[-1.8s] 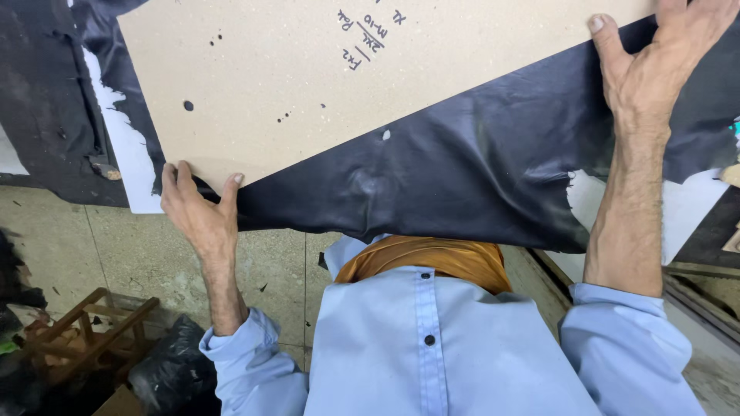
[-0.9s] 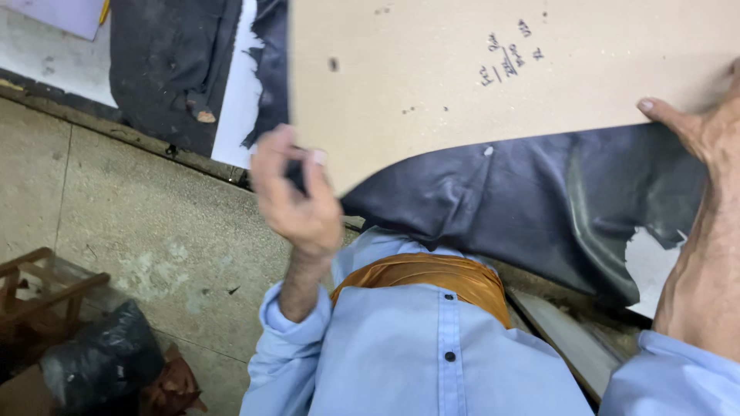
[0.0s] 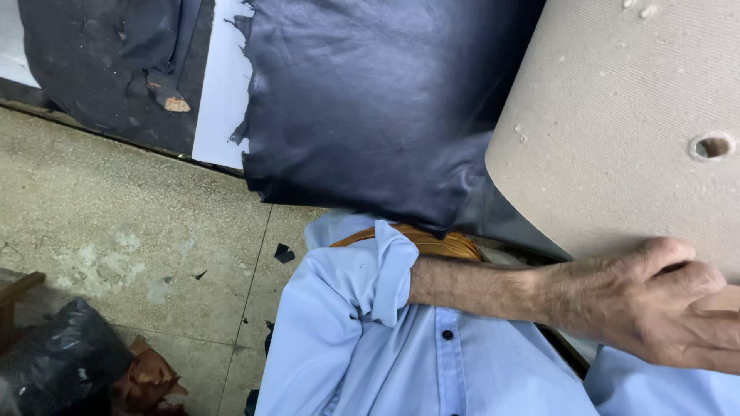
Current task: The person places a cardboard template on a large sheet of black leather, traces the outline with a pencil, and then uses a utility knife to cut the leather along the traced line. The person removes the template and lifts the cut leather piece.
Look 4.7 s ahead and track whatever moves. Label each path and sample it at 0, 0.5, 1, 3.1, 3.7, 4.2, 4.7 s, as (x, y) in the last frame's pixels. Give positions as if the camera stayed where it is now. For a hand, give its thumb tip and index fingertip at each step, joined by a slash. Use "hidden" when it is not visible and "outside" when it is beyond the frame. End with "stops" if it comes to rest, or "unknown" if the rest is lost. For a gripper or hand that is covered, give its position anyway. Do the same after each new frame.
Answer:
long tan cardboard template marked Fx2: (619, 127) (630, 155) (540, 55) (577, 21) (570, 21) (549, 26) (575, 29)
left hand: (719, 330)/outside outside (379, 156)/(375, 152) (298, 141)/(265, 115) (286, 148)/(251, 123) (271, 155)/(254, 133) (334, 140)/(275, 86)
right hand: (619, 195)/(662, 178) (634, 141)/(669, 120) (642, 91)/(660, 74) unknown

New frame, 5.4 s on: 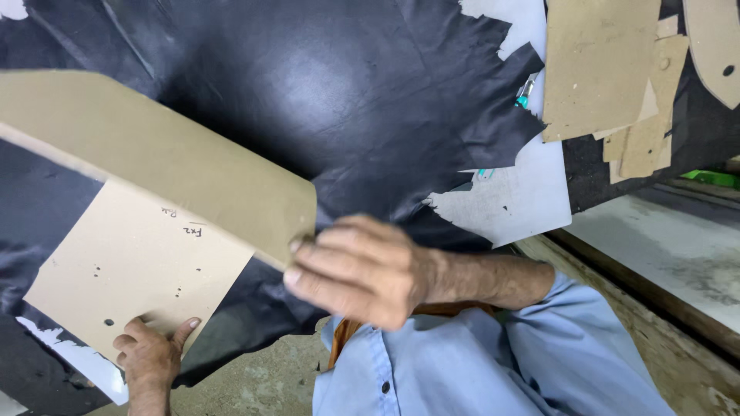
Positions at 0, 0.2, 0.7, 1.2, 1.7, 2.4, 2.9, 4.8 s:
long tan cardboard template marked Fx2: (179, 185) (202, 172) (199, 175) (200, 190) (193, 229) (193, 229) (193, 229) (198, 174)
teal utility knife: (526, 92) (526, 92) (526, 92) (526, 92) (534, 144) (519, 218) (336, 301) (400, 37)
left hand: (193, 325)/(135, 332) (193, 326)/(134, 335) (195, 330)/(134, 332) (209, 313)/(143, 316) (216, 302)/(160, 304) (231, 364)/(202, 367) (214, 333)/(165, 336) (214, 283)/(142, 257)
right hand: (299, 287)/(291, 270) (437, 79)/(392, 47) (429, 76)/(389, 41) (480, 146)/(478, 117) (525, 163)/(534, 142) (517, 238)/(514, 229) (345, 318)/(325, 294) (359, 72)/(396, 20)

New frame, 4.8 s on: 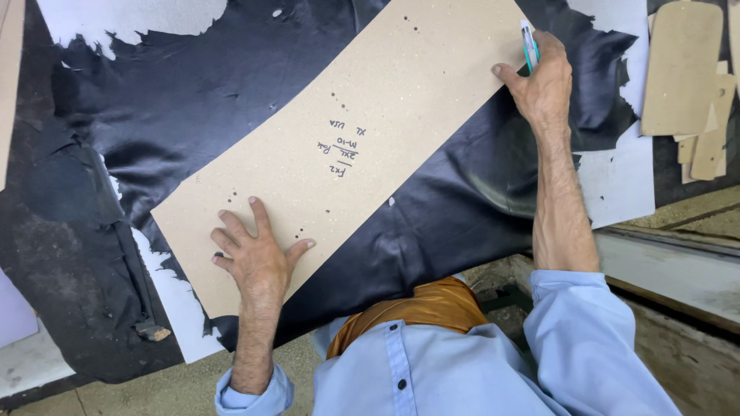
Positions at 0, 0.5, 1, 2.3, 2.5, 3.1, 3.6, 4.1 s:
long tan cardboard template marked Fx2: (350, 124) (352, 130) (375, 118) (364, 115) (364, 120) (358, 124) (292, 252) (292, 252)
teal utility knife: (531, 49) (552, 45) (579, 40) (589, 50) (544, 57) (544, 62) (475, 185) (265, 316)
left hand: (313, 244)/(254, 203) (307, 254)/(246, 209) (298, 257)/(238, 212) (304, 266)/(243, 221) (305, 264)/(245, 221) (302, 251)/(244, 228) (222, 310)/(170, 303) (236, 253)/(251, 213)

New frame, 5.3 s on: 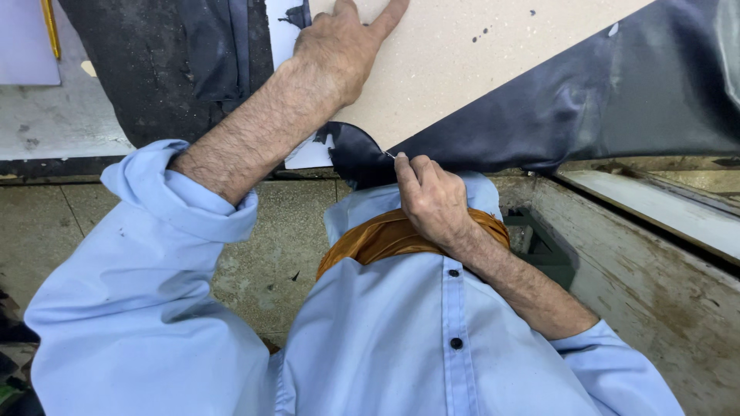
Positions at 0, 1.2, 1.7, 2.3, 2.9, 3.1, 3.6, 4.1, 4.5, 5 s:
teal utility knife: (399, 162) (434, 167) (416, 165) (396, 163) (466, 118) (471, 116) (539, 103) (494, 105) (471, 121) (464, 125)
left hand: (341, 74)/outside (355, 186)/(333, 175) (372, 71)/(429, 0) (364, 93)/(420, 18) (374, 135)/(407, 19) (369, 140)/(401, 25) (363, 139)/(398, 26) (376, 137)/(412, 18) (379, 136)/(419, 17) (369, 125)/(409, 22)
right hand: (407, 173)/(400, 152) (421, 164)/(424, 150) (386, 144)/(371, 119) (401, 175)/(400, 158) (415, 165)/(404, 149) (420, 155)/(415, 142) (528, 107)/(528, 88) (441, 145)/(424, 129) (414, 159)/(399, 145) (415, 165)/(409, 152)

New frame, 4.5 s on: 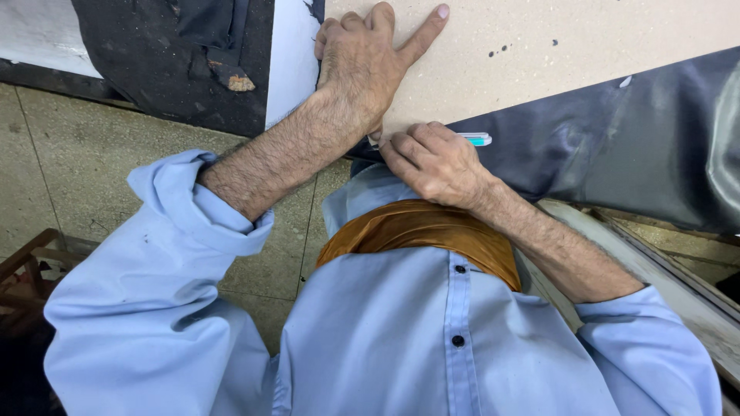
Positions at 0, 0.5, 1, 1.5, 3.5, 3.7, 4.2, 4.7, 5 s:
teal utility knife: (465, 140) (458, 141) (599, 105) (551, 103) hidden hidden outside outside outside
left hand: (371, 128)/(440, 15) (363, 113)/(428, 18) (377, 112)/(429, 24) (627, 19)/outside outside outside outside outside outside
right hand: (399, 163)/(388, 145) (399, 169)/(396, 154) (514, 125)/(509, 111) (502, 140)/(510, 121) unknown

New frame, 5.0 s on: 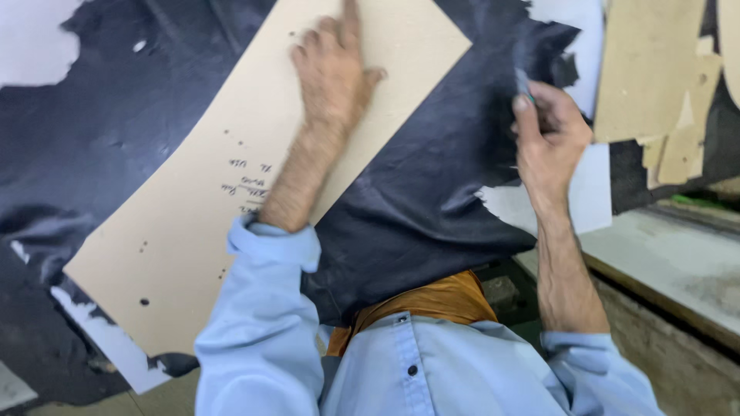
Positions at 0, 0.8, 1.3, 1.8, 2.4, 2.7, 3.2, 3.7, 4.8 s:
teal utility knife: (525, 90) (188, 229) (133, 184) (152, 185) (165, 151) (167, 168) (245, 97) (249, 85) outside
left hand: (380, 78)/(349, 4) (218, 246)/(137, 238) (241, 246)/(159, 227) (239, 256)/(157, 238) (240, 259)/(150, 242) (238, 258)/(151, 241) (225, 273)/(135, 255) (217, 262)/(137, 240) (297, 180)/(283, 129)
right hand: (519, 103)/(523, 91) (193, 228)/(178, 227) (122, 232)/(106, 228) (132, 229)/(115, 228) (146, 201)/(134, 199) (136, 213)/(127, 209) (210, 142)/(188, 143) (219, 130)/(201, 129) (289, 55)/(271, 46)

